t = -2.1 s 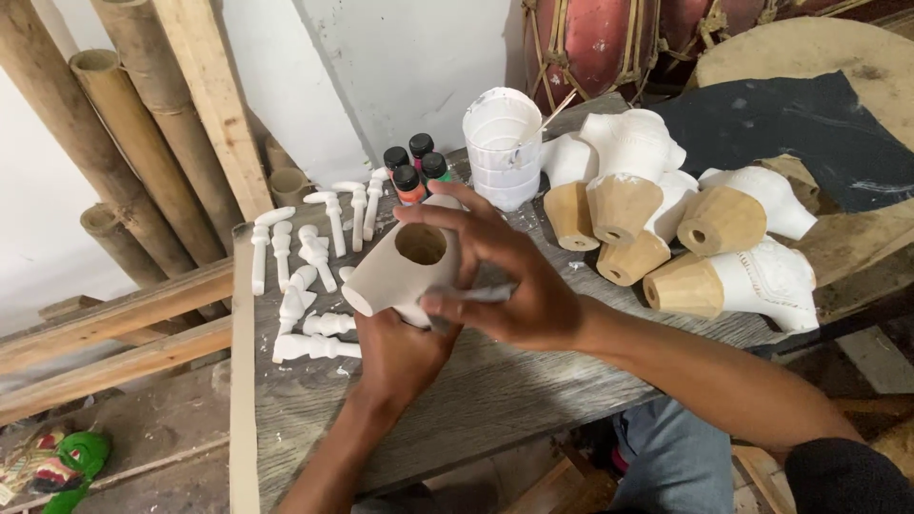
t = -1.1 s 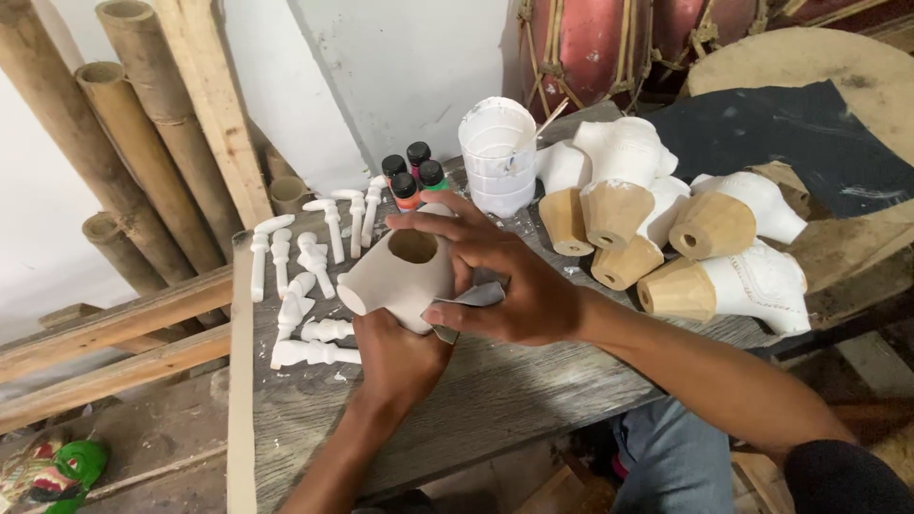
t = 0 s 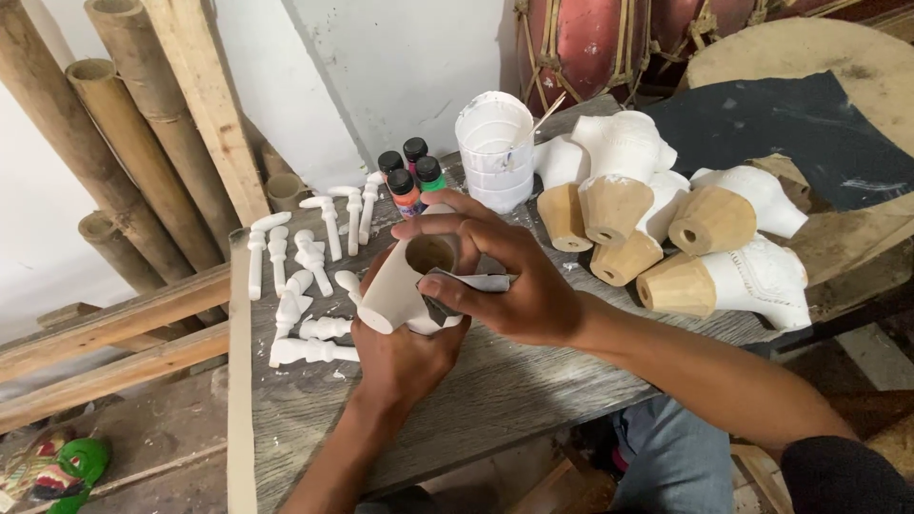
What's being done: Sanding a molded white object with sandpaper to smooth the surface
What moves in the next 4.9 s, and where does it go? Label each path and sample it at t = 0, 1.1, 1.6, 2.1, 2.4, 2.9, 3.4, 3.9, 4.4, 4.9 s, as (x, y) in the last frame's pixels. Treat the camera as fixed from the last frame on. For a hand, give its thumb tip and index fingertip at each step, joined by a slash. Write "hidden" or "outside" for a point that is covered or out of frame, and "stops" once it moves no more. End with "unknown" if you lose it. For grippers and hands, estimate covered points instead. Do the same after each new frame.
white puppet torso with neck hole: (411, 274) (394, 282) (396, 278) (399, 277) (398, 275) (396, 281) (398, 285) (399, 286) stops
small folded gray sandpaper: (471, 287) (495, 244) (485, 258) (482, 260) (482, 258) (479, 267) (482, 261) (479, 283) (489, 261) (489, 256)
left hand: (460, 305)/(407, 241) (465, 316)/(433, 280) (448, 331)/(413, 256) (398, 316)/(397, 248) (441, 315)/(402, 269) (464, 313)/(418, 258) (464, 322)/(422, 267) (468, 322)/(430, 266) (475, 327)/(443, 291) (481, 316)/(439, 282)
right hand: (425, 285)/(407, 239) (452, 248)/(481, 253) (445, 261)/(485, 268) (440, 257)/(478, 263) (441, 254)/(479, 260) (439, 268)/(471, 274) (442, 264)/(479, 282) (432, 301)/(475, 291) (442, 264)/(485, 274) (445, 248)/(479, 263)

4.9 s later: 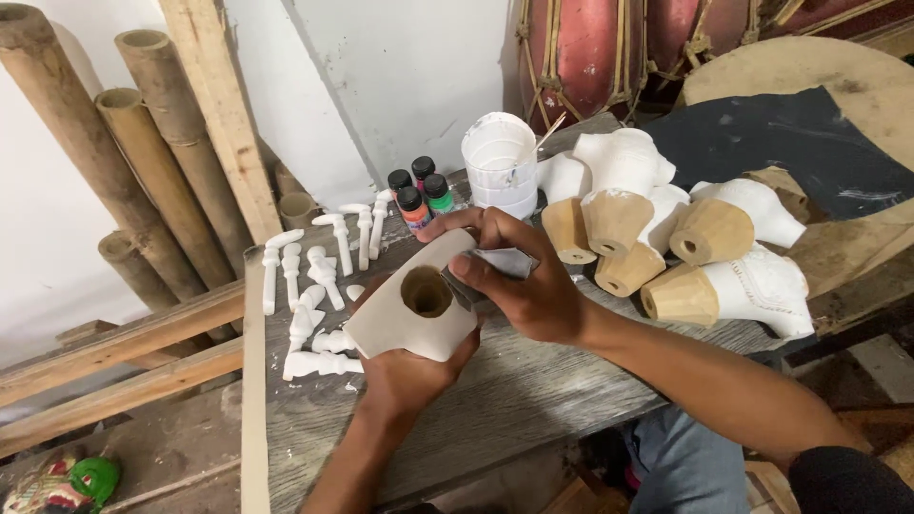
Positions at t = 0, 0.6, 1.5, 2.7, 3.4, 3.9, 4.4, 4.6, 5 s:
white puppet torso with neck hole: (416, 300) (419, 298) (415, 297) (422, 294) (420, 294) (421, 292) (441, 303) (437, 296) (441, 294)
small folded gray sandpaper: (498, 264) (502, 260) (496, 256) (503, 238) (491, 252) (499, 247) (505, 236) (500, 243) (501, 230)
left hand: (491, 324)/(450, 291) (479, 321)/(444, 304) (478, 327)/(434, 298) (480, 335)/(439, 296) (483, 323)/(434, 290) (492, 322)/(442, 295) (468, 297)/(416, 273) (457, 288)/(414, 273) (446, 286)/(416, 273)
right hand: (457, 257)/(489, 271) (456, 260)/(486, 275) (452, 253)/(488, 268) (452, 231)/(487, 251) (448, 251)/(480, 263) (454, 240)/(482, 261) (456, 226)/(491, 251) (446, 237)/(481, 256) (445, 226)/(478, 245)

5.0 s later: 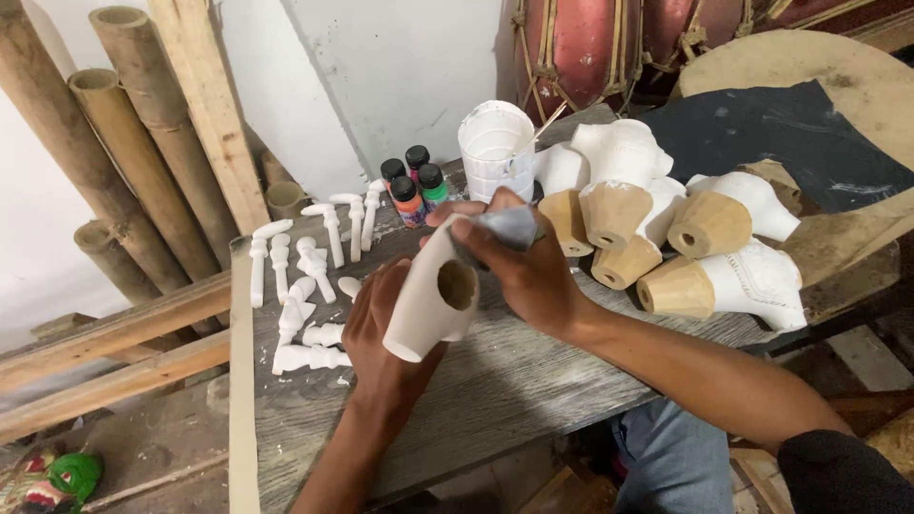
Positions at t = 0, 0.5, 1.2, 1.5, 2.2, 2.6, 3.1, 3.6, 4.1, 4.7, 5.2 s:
white puppet torso with neck hole: (436, 293) (433, 291) (437, 295) (432, 292) (434, 290) (434, 296) (405, 291) (412, 290) stops
small folded gray sandpaper: (501, 228) (497, 237) (510, 229) (505, 235) (505, 228) (511, 233) (486, 285) (496, 263) (494, 255) stops
left hand: (440, 284)/(409, 271) (439, 284)/(406, 267) (448, 292)/(408, 273) (442, 285)/(403, 271) (448, 290)/(402, 268) (451, 295)/(404, 271) (457, 289)/(404, 272) (456, 283)/(426, 285) (455, 290)/(403, 273) (461, 313)/(401, 269) (452, 297)/(391, 274)
right hand: (444, 223)/(476, 244) (435, 234)/(478, 254) (449, 207)/(480, 235) (449, 222)/(484, 246) (448, 218)/(481, 241) (464, 222)/(491, 241) (435, 295)/(470, 280) (447, 258)/(480, 264) (441, 250)/(476, 263) (450, 235)/(487, 253) (437, 251)/(474, 259)

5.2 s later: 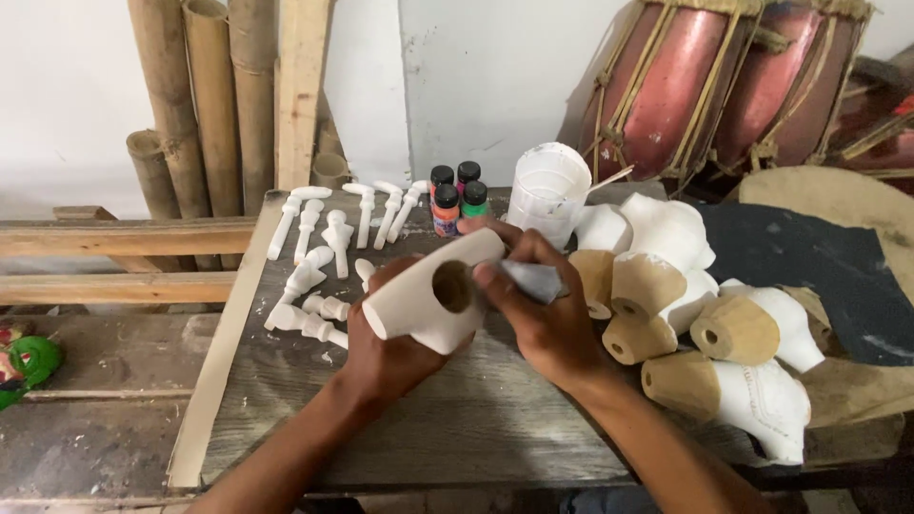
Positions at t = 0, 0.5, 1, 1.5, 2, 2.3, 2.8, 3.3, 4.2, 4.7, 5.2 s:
small folded gray sandpaper: (527, 281) (514, 293) (525, 285) (535, 274) (536, 271) (522, 287) (529, 282) (544, 268) (543, 264) (531, 269) (531, 269)
left hand: (463, 314)/(413, 272) (466, 315)/(423, 270) (476, 323)/(432, 277) (483, 316)/(431, 277) (474, 318)/(431, 274) (476, 322)/(423, 269) (473, 315)/(421, 268) (468, 324)/(439, 286) (459, 321)/(433, 278) (453, 320)/(427, 278) (466, 328)/(421, 268)
right hand: (470, 264)/(501, 284) (462, 275)/(492, 296) (474, 266)/(509, 290) (485, 252)/(514, 278) (489, 250)/(518, 280) (473, 269)/(506, 295) (483, 263)/(510, 290) (493, 244)/(517, 274) (500, 238)/(528, 269) (486, 245)/(513, 273) (485, 250)/(521, 277)

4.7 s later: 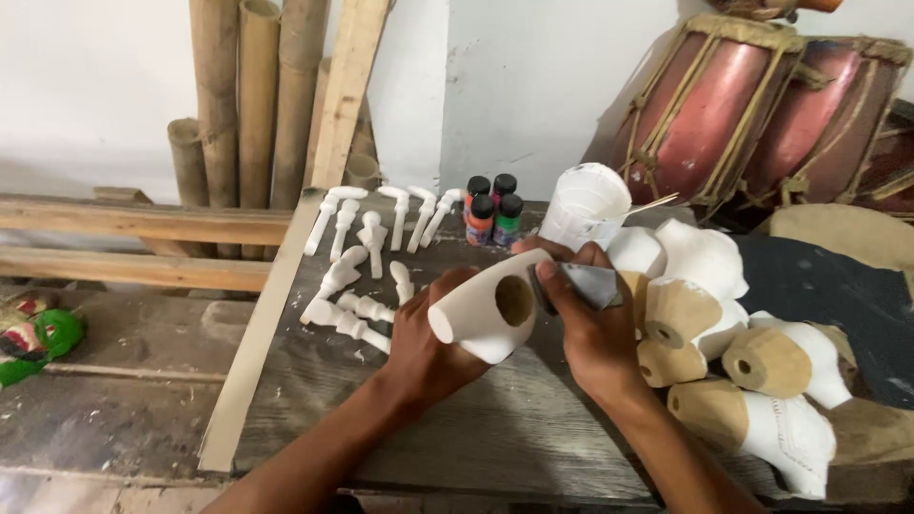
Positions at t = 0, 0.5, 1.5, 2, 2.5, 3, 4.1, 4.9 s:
left hand: (495, 328)/(474, 285) (507, 337)/(469, 275) (506, 325)/(475, 271) (507, 324)/(490, 292) (511, 323)/(479, 282) (516, 337)/(480, 286) (518, 336)/(473, 274) (533, 332)/(485, 292)
right hand: (541, 259)/(566, 288) (542, 265)/(576, 293) (526, 278)/(556, 300) (544, 257)/(568, 293) (548, 263)/(571, 290) (539, 270)/(561, 294) (543, 267)/(576, 293) (553, 256)/(573, 283)

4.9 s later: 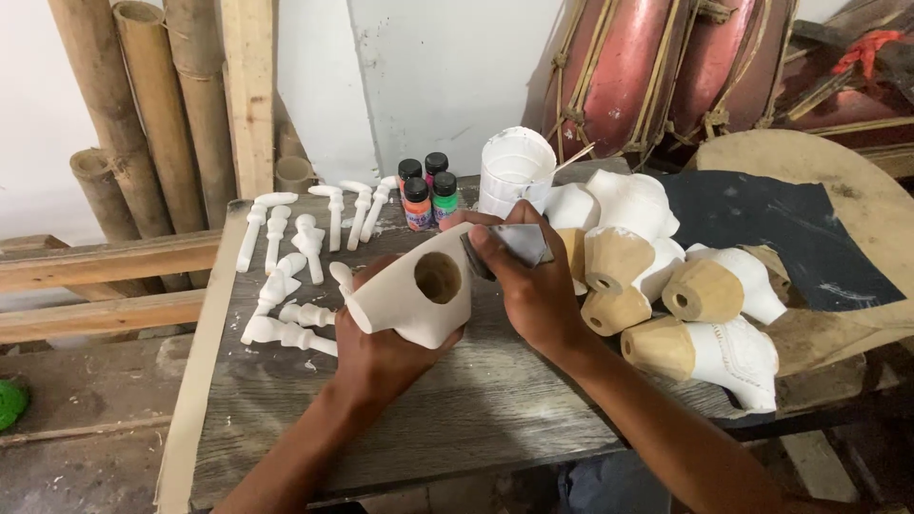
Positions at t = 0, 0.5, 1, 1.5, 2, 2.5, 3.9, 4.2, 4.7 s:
small folded gray sandpaper: (516, 244) (508, 249) (514, 241) (498, 256) (511, 244) (508, 247) (510, 242) stops
left hand: (469, 309)/(411, 278) (468, 310)/(413, 277) (463, 313)/(414, 269) (465, 316)/(409, 275) (457, 316)/(395, 263) (448, 328)/(407, 260) (419, 327)/(403, 266) (447, 320)/(400, 250) (452, 317)/(394, 256)
right hand: (467, 229)/(494, 253) (457, 236)/(488, 254) (471, 227)/(494, 248) (448, 248)/(480, 262) (466, 227)/(490, 249) (470, 230)/(494, 254) (474, 227)/(448, 229) (463, 226)/(492, 244) (460, 224)/(490, 246)

